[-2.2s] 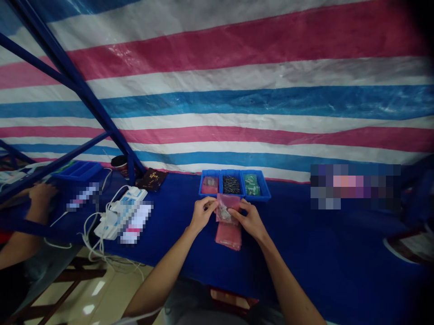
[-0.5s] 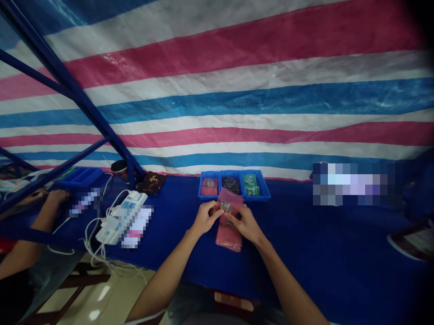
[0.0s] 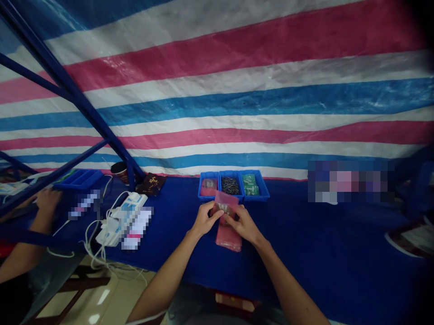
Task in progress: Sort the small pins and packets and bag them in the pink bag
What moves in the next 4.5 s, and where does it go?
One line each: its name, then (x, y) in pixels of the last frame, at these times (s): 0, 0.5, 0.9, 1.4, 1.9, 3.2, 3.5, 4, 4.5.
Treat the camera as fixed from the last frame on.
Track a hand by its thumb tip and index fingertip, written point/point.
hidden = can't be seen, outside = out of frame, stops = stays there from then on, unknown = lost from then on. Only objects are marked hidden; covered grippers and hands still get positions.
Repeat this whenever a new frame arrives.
left hand: (224, 211)/(222, 212) (225, 213)/(224, 213) (225, 212)/(222, 214) (220, 207)/(216, 215) (221, 209)/(219, 216) (223, 210)/(215, 219) stops
right hand: (224, 214)/(222, 213) (225, 213)/(225, 218) (222, 216)/(222, 216) (225, 213)/(225, 215) (224, 213)/(227, 222) (229, 208)/(228, 209) (230, 208)/(231, 214) (225, 213)/(227, 215) (224, 214)/(226, 216)

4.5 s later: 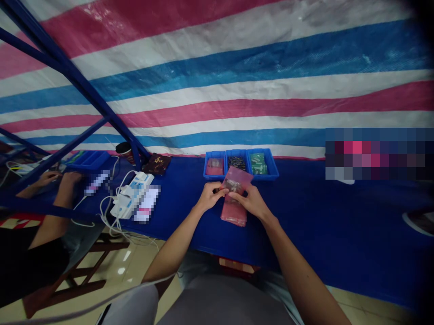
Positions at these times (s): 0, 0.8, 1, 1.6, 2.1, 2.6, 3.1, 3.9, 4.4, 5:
pink plastic bag with small parts: (237, 181) (235, 184) (234, 184) (233, 185) (233, 183) (212, 161) (216, 166) stops
pink plastic bag with small parts: (235, 210) (235, 210) (235, 210) (235, 210) (235, 210) (235, 210) (235, 210) (235, 210) (235, 210) (236, 201)
left hand: (229, 189)/(223, 197) (229, 189)/(225, 197) (228, 188)/(224, 197) (228, 189)/(222, 195) (227, 188)/(220, 193) (211, 171)/(210, 175) (213, 167)/(208, 166) (217, 173)/(223, 166) (229, 183)/(233, 181) (231, 188)/(230, 186)
right hand: (230, 193)/(232, 194) (232, 189)/(234, 198) (230, 191)/(235, 198) (229, 192)/(231, 194) (230, 191)/(231, 194) (243, 181)/(240, 182) (248, 178)/(246, 186) (234, 196)/(236, 193) (235, 194)/(236, 192) (238, 187)/(240, 184)

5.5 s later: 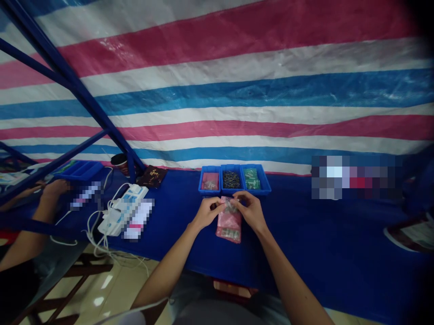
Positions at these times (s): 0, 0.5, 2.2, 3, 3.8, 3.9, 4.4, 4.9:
left hand: (226, 205)/(222, 211) (226, 204)/(226, 204) (225, 205)/(225, 202) (225, 204)/(225, 205) (224, 203)/(219, 208) (224, 204)/(219, 209) (222, 201)/(220, 207) (226, 205)/(226, 203)
right hand: (232, 200)/(234, 197) (233, 199)/(236, 206) (227, 206)/(226, 209) (228, 205)/(233, 212) (226, 207)/(231, 212) (226, 207)/(231, 212) (225, 208)/(229, 212) (227, 204)/(230, 209)

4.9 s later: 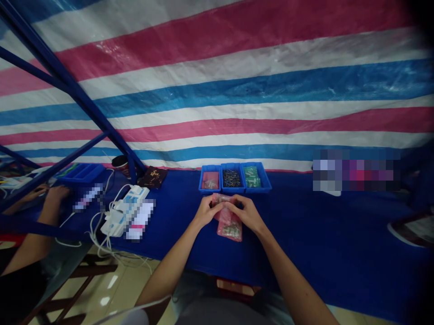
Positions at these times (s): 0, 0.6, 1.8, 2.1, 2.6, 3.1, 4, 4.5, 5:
pink plastic bag with small parts: (224, 209) (223, 209) (207, 178) (211, 180) (215, 179) (215, 182) (209, 180) stops
pink plastic bag with small parts: (230, 231) (230, 231) (230, 231) (230, 231) (230, 231) (230, 231) (233, 197) (223, 192) (224, 192)
left hand: (226, 203)/(226, 202) (224, 202)/(218, 207) (205, 180)/(206, 182) (211, 177)/(207, 180) (214, 180)/(218, 172) (213, 184)/(218, 174) (229, 196)/(227, 201) (224, 200)/(223, 203) (220, 200)/(225, 200)
right hand: (227, 203)/(231, 208) (226, 205)/(228, 207) (236, 197)/(237, 194) (240, 195)/(240, 194) (241, 195)/(242, 194) (229, 210)/(230, 204) (236, 199)/(233, 196) (230, 202)/(232, 204) (231, 199)/(231, 203)

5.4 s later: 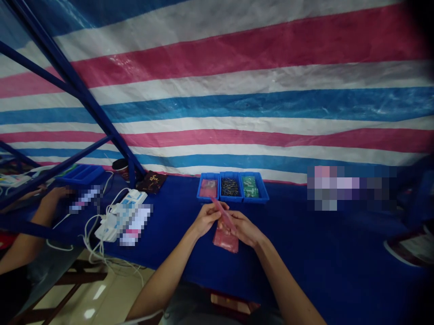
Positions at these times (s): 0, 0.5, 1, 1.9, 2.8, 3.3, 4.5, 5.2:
pink plastic bag with small parts: (223, 213) (227, 206) (223, 206) (227, 205) (224, 203) (223, 204) hidden (214, 188)
left hand: (222, 213)/(227, 213) (223, 210)/(219, 211) (219, 209)/(217, 214) unknown
right hand: (225, 218)/(221, 221) (226, 213)/(228, 219) (240, 202)/(225, 208) (229, 216)/(227, 205) (229, 211)/(228, 215) (227, 211)/(227, 216) (237, 202)/(237, 212) (234, 205)/(236, 211)

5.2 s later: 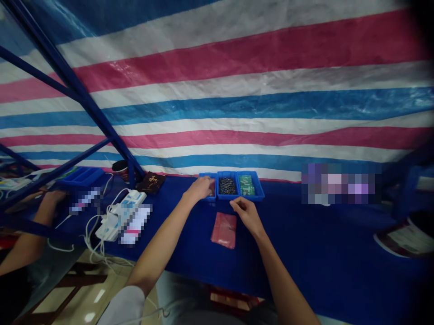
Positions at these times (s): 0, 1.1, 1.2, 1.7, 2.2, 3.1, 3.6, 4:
pink plastic bag with small parts: (224, 230) (224, 224) (224, 221) (219, 206) (224, 207) stops
left hand: (209, 189)/(214, 182) (225, 210)/(227, 201) (226, 211)/(227, 204) (217, 201)/(217, 203) (221, 205)/(220, 202) (221, 204)/(219, 194) (223, 206)/(224, 197) (222, 207)/(223, 204)
right hand: (230, 202)/(232, 208) (227, 208)/(229, 209) (228, 207)/(231, 207) (228, 203)/(229, 201) (227, 204)/(229, 200) (232, 208)/(233, 199) (234, 208)/(236, 201) (227, 209)/(225, 202)

